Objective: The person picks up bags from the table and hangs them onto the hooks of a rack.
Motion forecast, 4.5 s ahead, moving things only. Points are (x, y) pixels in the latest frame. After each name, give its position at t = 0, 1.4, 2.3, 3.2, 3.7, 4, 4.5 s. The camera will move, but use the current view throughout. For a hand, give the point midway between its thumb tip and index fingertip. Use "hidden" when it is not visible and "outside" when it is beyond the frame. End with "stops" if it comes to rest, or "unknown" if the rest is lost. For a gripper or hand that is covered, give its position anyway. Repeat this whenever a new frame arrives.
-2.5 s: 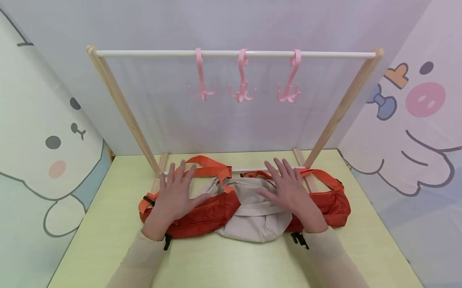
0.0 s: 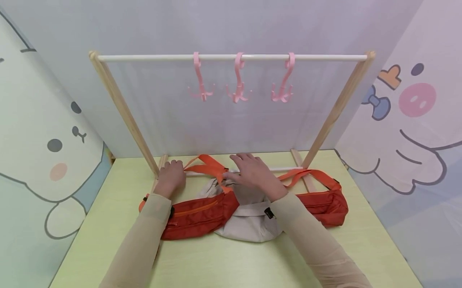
red waist bag with orange strap: (196, 218) (196, 219) (196, 218) (199, 207) (201, 191) (206, 186) (206, 179)
left hand: (179, 171) (175, 141) (172, 130) (157, 123) (153, 117) (166, 115) (167, 98)
right hand: (226, 167) (209, 152) (205, 157) (214, 155) (220, 131) (225, 121) (225, 111)

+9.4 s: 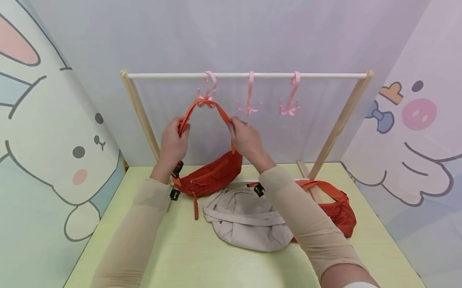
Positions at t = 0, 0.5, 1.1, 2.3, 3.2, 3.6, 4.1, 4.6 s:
red waist bag with orange strap: (210, 177) (210, 176) (214, 176) (220, 171) stops
left hand: (187, 121) (190, 128) (191, 131) (186, 136) (210, 167) (227, 189) (242, 215) (243, 221)
right hand: (227, 126) (228, 129) (225, 135) (238, 145) (245, 185) (249, 210) (249, 222) (250, 224)

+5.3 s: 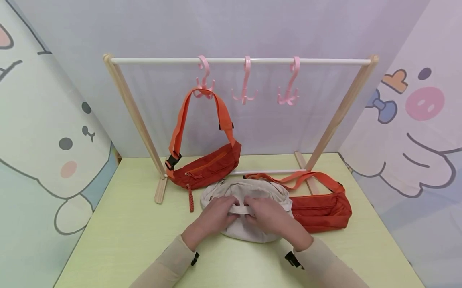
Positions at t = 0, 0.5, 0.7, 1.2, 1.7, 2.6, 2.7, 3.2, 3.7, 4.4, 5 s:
beige waist bag: (245, 210) (247, 214) (248, 218) (250, 222) (248, 224) (246, 231) (246, 232) (245, 225) (244, 210) (241, 197) (242, 194)
left hand: (240, 215) (241, 211) (241, 208) (236, 196) (232, 174) (225, 139) (225, 136) (223, 118) (220, 98) (221, 87) (227, 95)
right hand: (247, 217) (249, 214) (251, 209) (251, 193) (255, 172) (262, 129) (261, 124) (265, 105) (264, 86) (265, 74) (264, 77)

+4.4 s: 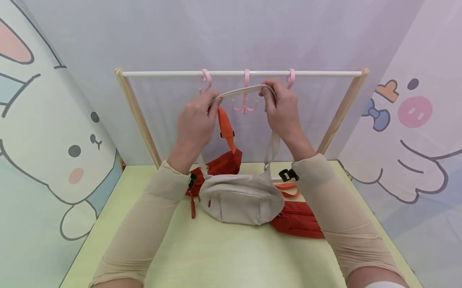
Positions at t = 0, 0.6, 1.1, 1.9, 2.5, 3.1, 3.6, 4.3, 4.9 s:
left hand: (222, 97) (228, 104) (228, 107) (222, 115) (219, 125) (217, 136) (219, 142) (217, 144) (215, 147)
right hand: (263, 85) (262, 87) (259, 90) (255, 101) (253, 110) (253, 122) (251, 131) (255, 134) (261, 143)

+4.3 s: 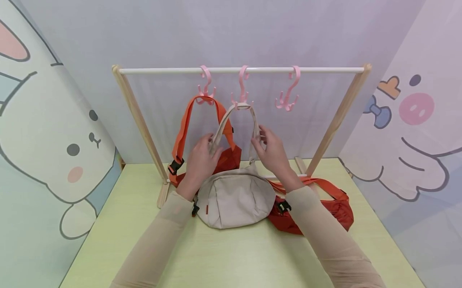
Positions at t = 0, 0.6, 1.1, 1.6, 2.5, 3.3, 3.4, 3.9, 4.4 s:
red waist bag with orange strap: (295, 220) (295, 220) (295, 220) (295, 220) (295, 220) (295, 220) (295, 220) (304, 210) (307, 207)
left hand: (217, 142) (215, 145) (212, 152) (213, 157) (229, 179) (238, 196) (239, 197) stops
right hand: (255, 132) (261, 141) (268, 149) (275, 159) (293, 174) (301, 185) (302, 186) (299, 192) (307, 186)

